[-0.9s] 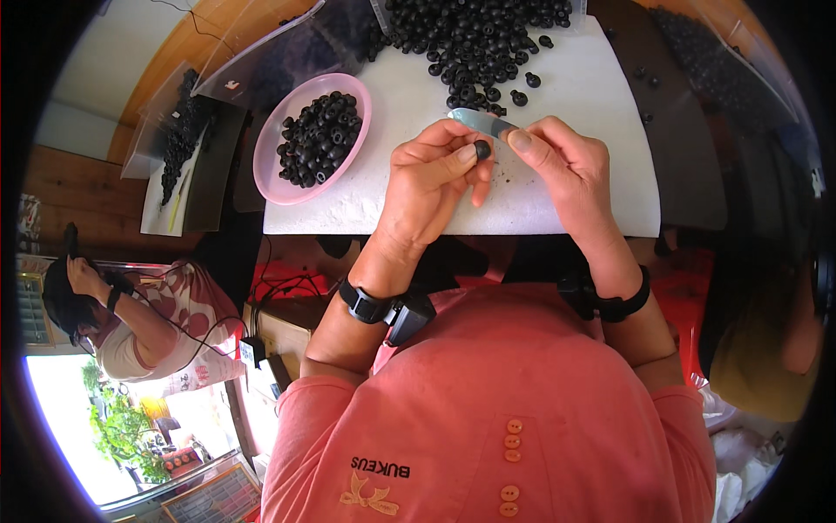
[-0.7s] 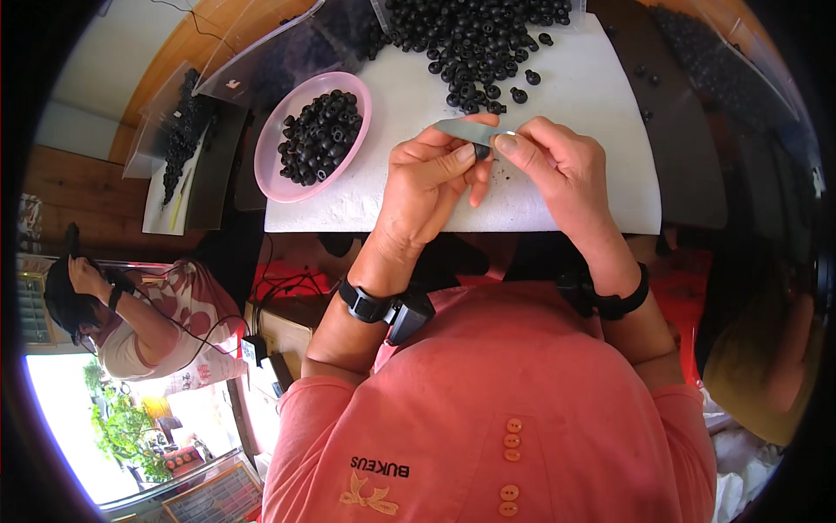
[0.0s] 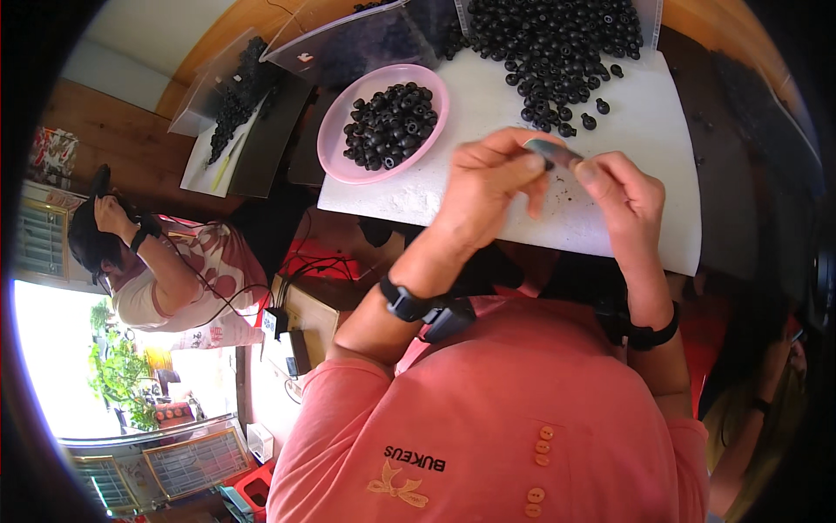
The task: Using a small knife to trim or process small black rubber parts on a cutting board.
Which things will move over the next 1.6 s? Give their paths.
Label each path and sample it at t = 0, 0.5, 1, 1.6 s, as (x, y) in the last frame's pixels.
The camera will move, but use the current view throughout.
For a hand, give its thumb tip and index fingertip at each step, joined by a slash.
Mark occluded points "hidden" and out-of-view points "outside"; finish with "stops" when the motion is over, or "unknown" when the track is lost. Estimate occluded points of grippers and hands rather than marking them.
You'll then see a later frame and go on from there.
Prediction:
small knife: (566, 158) (643, 136) (638, 138) (624, 134)
small black rubber part: (566, 129) (566, 129) (560, 148) (553, 149)
left hand: (540, 165)/(557, 146) (515, 130)/(516, 118) (550, 152)/(563, 143) (551, 159)/(552, 145)
right hand: (582, 164)/(591, 182) (651, 155)/(625, 164) (650, 155)/(623, 160) (637, 153)/(615, 162)

